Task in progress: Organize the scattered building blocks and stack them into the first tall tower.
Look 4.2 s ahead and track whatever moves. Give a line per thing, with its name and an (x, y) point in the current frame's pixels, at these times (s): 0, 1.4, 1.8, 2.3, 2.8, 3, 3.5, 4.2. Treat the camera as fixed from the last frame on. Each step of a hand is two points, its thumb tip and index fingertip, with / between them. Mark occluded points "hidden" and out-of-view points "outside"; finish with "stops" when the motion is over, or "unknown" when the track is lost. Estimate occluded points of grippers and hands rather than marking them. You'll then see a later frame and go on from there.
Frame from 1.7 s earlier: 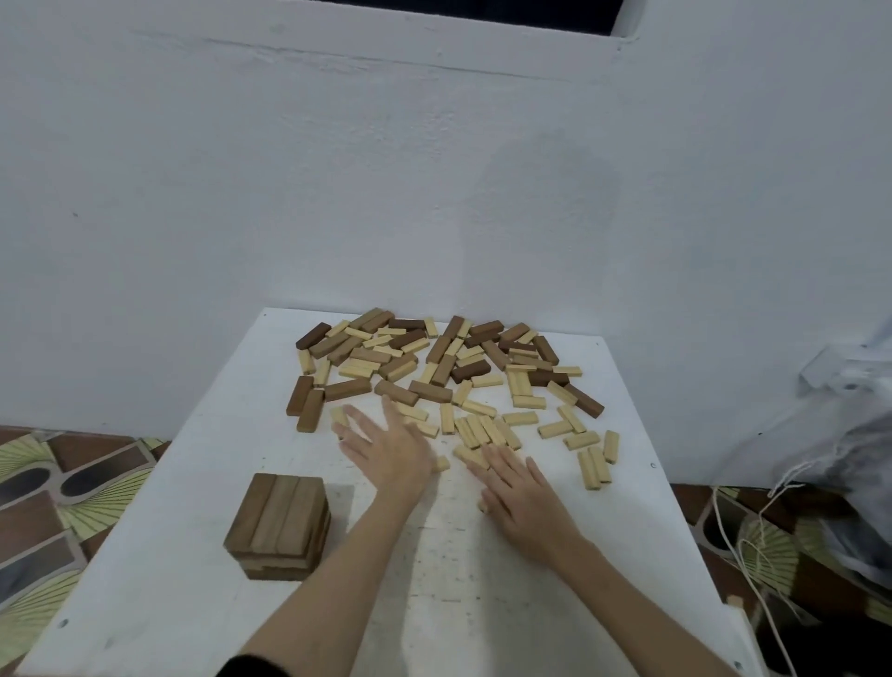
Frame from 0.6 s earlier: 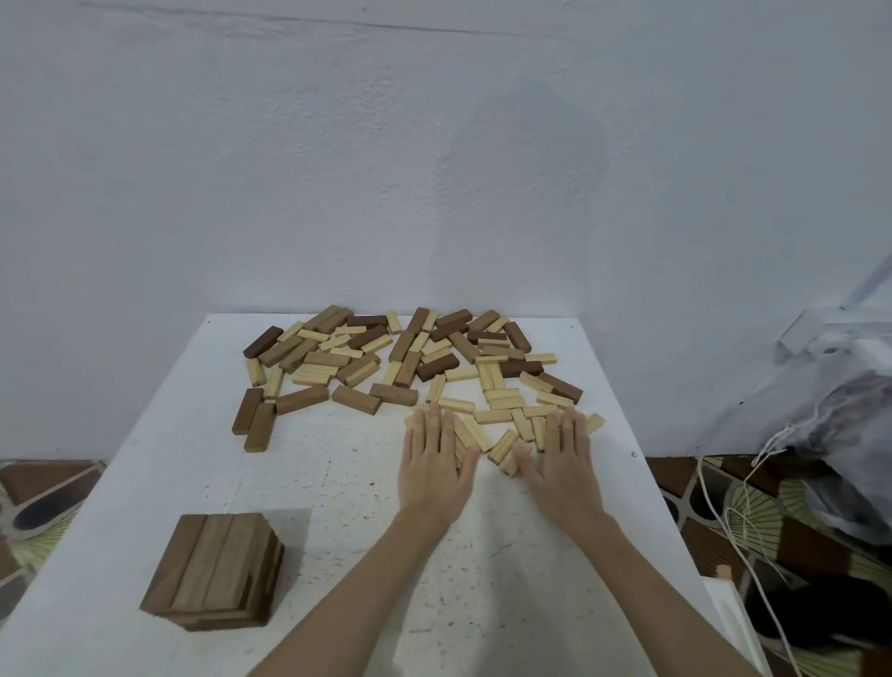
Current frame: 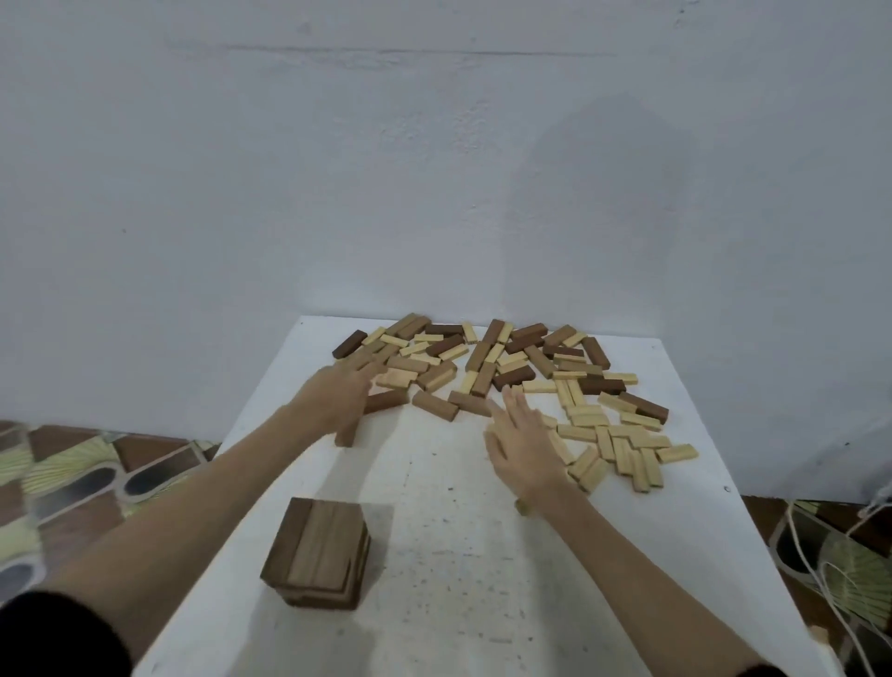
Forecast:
brown wooden block: (347, 433) (457, 496) (457, 496) (457, 496) (457, 496) (457, 496) (457, 496) hidden
brown wooden block: (471, 403) (471, 403) (471, 403) (471, 403) (471, 403) (471, 403) (471, 403) (511, 474)
reddish-brown wooden block: (436, 374) (431, 374) (436, 371) (426, 439) stops
reddish-brown wooden block: (385, 401) (456, 458) stops
brown wooden block: (484, 378) hidden (453, 387) (476, 409) (499, 431) stops
brown wooden block: (478, 356) (478, 356) (478, 356) (478, 356) (461, 357) (454, 368) (453, 414) (453, 403)
brown wooden block: (493, 332) (493, 332) (493, 332) (493, 332) (488, 327) (478, 344) (456, 404) (456, 404)
dark brown wooden block: (513, 377) (513, 377) (513, 377) (513, 377) (511, 381) (510, 383) (508, 387) (492, 395)
bunch of pale wooden blocks: (592, 449) (614, 451) (614, 451) (614, 451) (614, 451) (614, 451) (614, 451) (580, 455)
left hand: (359, 390)/(386, 362) (398, 394)/(419, 379) (402, 391)/(443, 358) (414, 429)/(432, 418) (439, 399)/(447, 374) (428, 401)/(431, 381) (427, 401)/(433, 372) (512, 454)/(506, 416)
right hand: (489, 424)/(490, 390) (486, 408)/(466, 382) (477, 393)/(451, 370) (459, 377)/(434, 366) (471, 334)/(469, 342) (470, 360)/(465, 355) (505, 383)/(509, 366) (524, 509)/(531, 464)

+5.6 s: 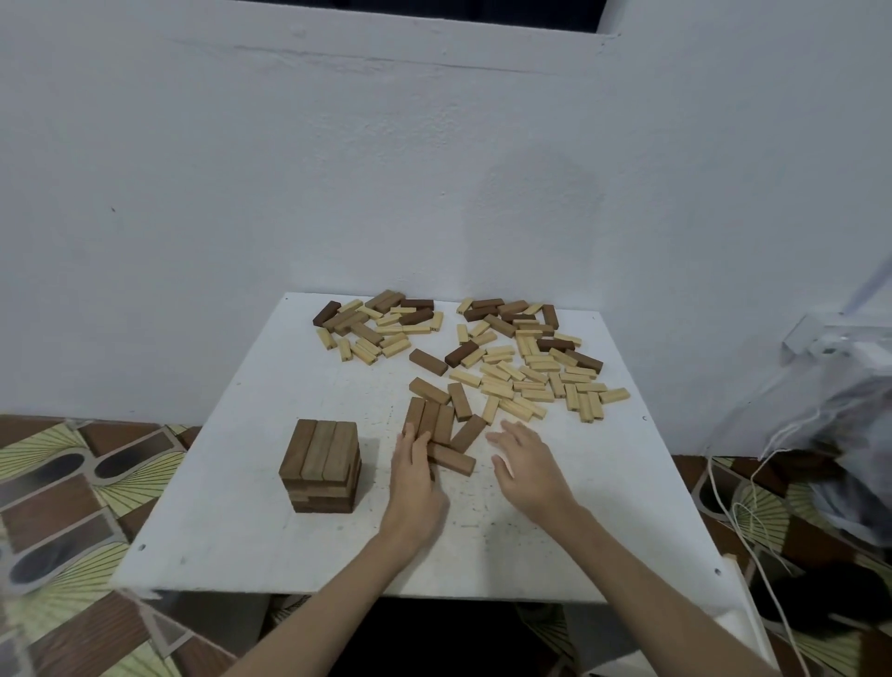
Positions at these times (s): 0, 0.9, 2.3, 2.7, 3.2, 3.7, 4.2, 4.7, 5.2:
brown wooden block: hidden (432, 476) (458, 498) (461, 497) (466, 495) (468, 490) stops
brown wooden block: (452, 458) (467, 478) (463, 479) (461, 478) (463, 474) (465, 471) stops
brown wooden block: (468, 434) (468, 434) (475, 450) (470, 465) (464, 461) (465, 456) stops
left hand: (429, 470)/(424, 428) (441, 495)/(431, 447) (445, 506)/(452, 448) (451, 509)/(440, 442) (458, 502)/(436, 447) (453, 497)/(435, 445) (446, 491)/(434, 445) stops
right hand: (497, 450)/(488, 427) (475, 495)/(472, 463) (509, 461)/(477, 433) (513, 468)/(505, 439) (494, 481)/(494, 452) (500, 484)/(497, 454) (493, 482)/(495, 455) stops

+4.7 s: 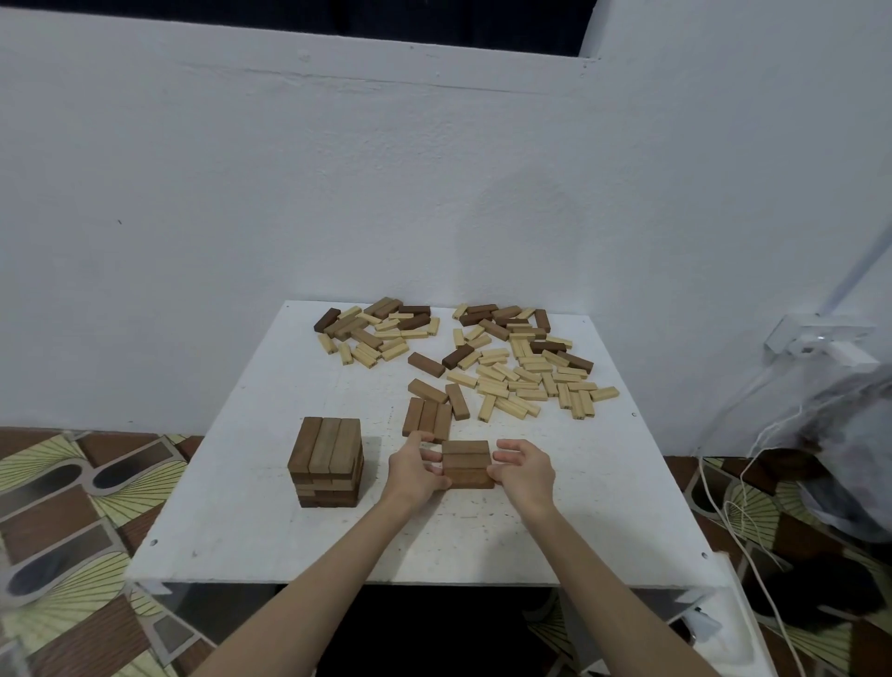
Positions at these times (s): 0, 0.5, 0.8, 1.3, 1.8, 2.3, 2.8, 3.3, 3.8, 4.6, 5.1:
brown wooden block: (467, 477) (468, 477) (468, 478) (468, 478) (468, 478) (467, 477) (467, 478) (470, 478) (469, 466) (405, 423) (354, 436)
brown wooden block: (466, 462) (467, 461) (467, 461) (466, 461) (466, 461) (466, 462) (467, 462) (468, 462) (469, 447) (406, 405) (357, 418)
brown wooden block: (466, 448) (467, 447) (467, 447) (467, 447) (466, 447) (466, 448) (467, 448) (468, 448) (469, 433) (406, 391) (356, 403)
left hand: (447, 482)/(433, 440) (448, 482)/(436, 440) (449, 481)/(435, 440) (449, 477)/(435, 440) (447, 476)/(435, 441) (446, 478)/(434, 442) (445, 476)/(435, 441) (445, 475)/(438, 442) (447, 462)/(440, 428) (380, 423)/(372, 382) (328, 434)/(321, 393)
right hand: (491, 470)/(495, 446) (492, 468)/(495, 446) (494, 470)/(495, 447) (493, 468)/(496, 449) (491, 467)/(493, 449) (491, 469)/(492, 451) (491, 468)/(490, 452) (494, 471)/(493, 452) (493, 457)/(495, 440) (432, 411)/(434, 395) (383, 424)/(386, 407)

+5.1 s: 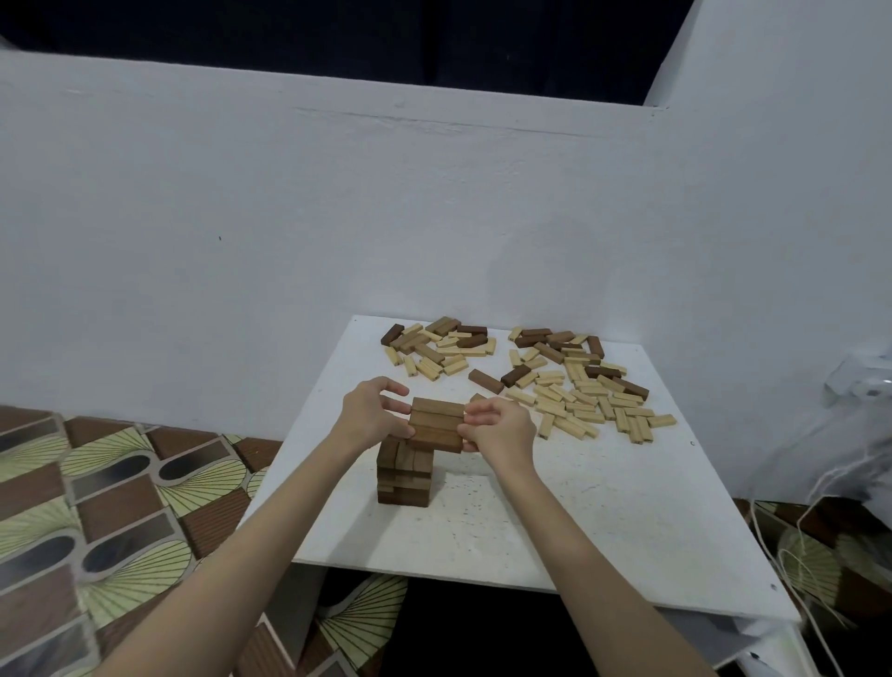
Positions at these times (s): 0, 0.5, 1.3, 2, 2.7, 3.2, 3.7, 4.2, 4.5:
brown wooden block: (435, 438) (410, 448) stops
brown wooden block: (438, 422) (412, 431) stops
brown wooden block: (439, 408) (415, 417) stops
left hand: (414, 434)/(407, 397) (386, 447)/(384, 411) (385, 437)/(374, 411) (380, 369)/(365, 414) (386, 357)/(371, 397) (382, 350)/(372, 388) (395, 352)/(376, 378) (399, 480)/(409, 376) (404, 482)/(416, 382)
right hand: (461, 429)/(466, 414) (438, 439)/(442, 423) (443, 433)/(445, 420) (453, 376)/(450, 413) (448, 363)/(446, 389) (455, 357)/(454, 385) (439, 362)/(452, 386) (411, 490)/(415, 368) (411, 484)/(412, 366)

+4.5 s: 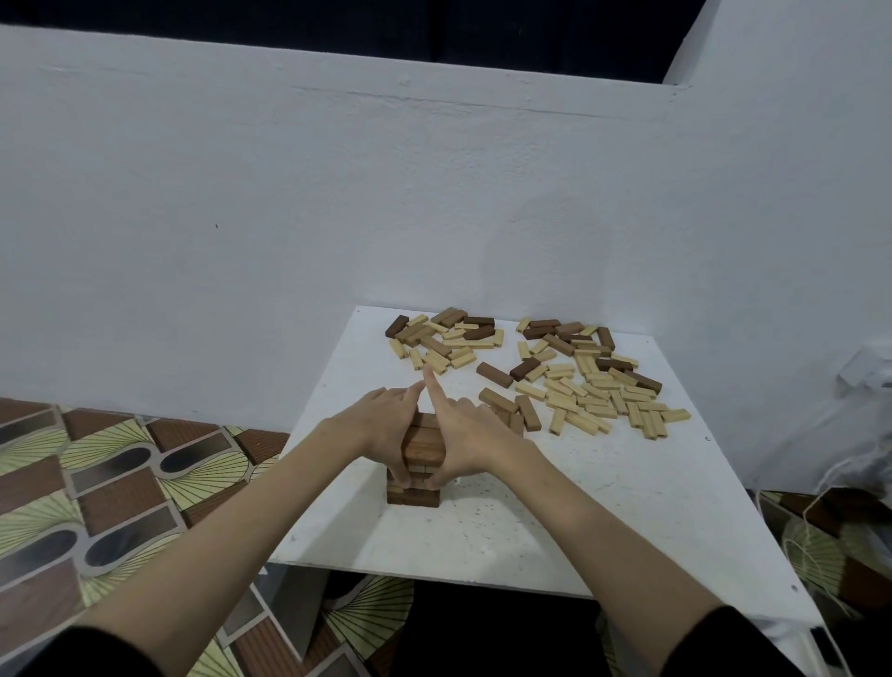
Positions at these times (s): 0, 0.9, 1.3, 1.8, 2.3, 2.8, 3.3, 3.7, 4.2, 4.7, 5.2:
reddish-brown wooden block: hidden hidden hidden (489, 426) (489, 424) (489, 423) (490, 426) (512, 453) (517, 482) stops
reddish-brown wooden block: hidden hidden hidden (503, 429) (503, 428) (503, 427) (503, 432) (527, 457) (534, 486) stops
reddish-brown wooden block: hidden hidden hidden (516, 432) (516, 432) (516, 432) (517, 435) (542, 460) (548, 489) stops
left hand: (417, 483)/(427, 379) (406, 482)/(416, 374) (408, 485)/(415, 374) (461, 401)/(449, 363) (536, 435)/(535, 427) (493, 438)/(479, 422) (502, 441)/(475, 413) (523, 469)/(495, 429) (532, 501)/(501, 454) (529, 528)/(527, 436) (522, 519)/(523, 435)
right hand: (424, 486)/(424, 362) (427, 484)/(423, 363) (427, 488)/(428, 359) (515, 452)/(511, 372) (563, 454)/(556, 443) (545, 431)/(531, 420) (530, 438)/(528, 414) (553, 463)/(551, 432) (558, 496)/(559, 462) (543, 528)/(544, 428) (544, 520)/(539, 429)

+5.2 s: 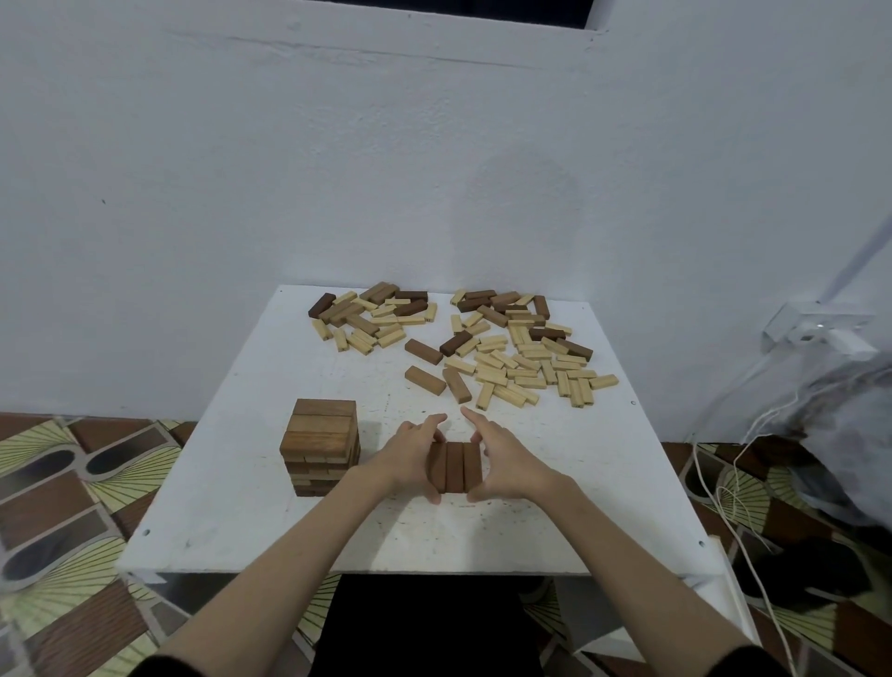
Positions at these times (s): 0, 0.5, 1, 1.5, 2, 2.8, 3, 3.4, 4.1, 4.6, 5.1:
reddish-brown wooden block: (438, 465) (440, 464) (438, 465) (439, 464) (444, 455) (361, 388) (325, 394) (300, 411) (301, 417) stops
reddish-brown wooden block: (454, 466) (455, 467) (455, 468) (455, 467) (460, 458) (381, 392) (345, 398) (320, 413) (319, 419) stops
reddish-brown wooden block: (472, 466) (473, 465) (473, 466) (473, 466) (477, 457) (402, 393) (366, 398) (339, 413) (338, 419) stops
left hand: (441, 500)/(445, 414) (450, 499)/(450, 414) (453, 499)/(446, 417) (455, 497)/(446, 417) (463, 488)/(450, 405) (373, 423)/(380, 326) (335, 431)/(345, 333) (308, 446)/(319, 350) (308, 451)/(319, 357) stops
right hand: (463, 499)/(460, 406) (460, 496)/(461, 404) (460, 494)/(465, 411) (458, 495)/(462, 412) (458, 486)/(463, 400) (369, 424)/(382, 318) (333, 429)/(345, 320) (306, 445)/(319, 341) (304, 451)/(317, 348) (320, 460)/(328, 348) (315, 455)/(324, 348)

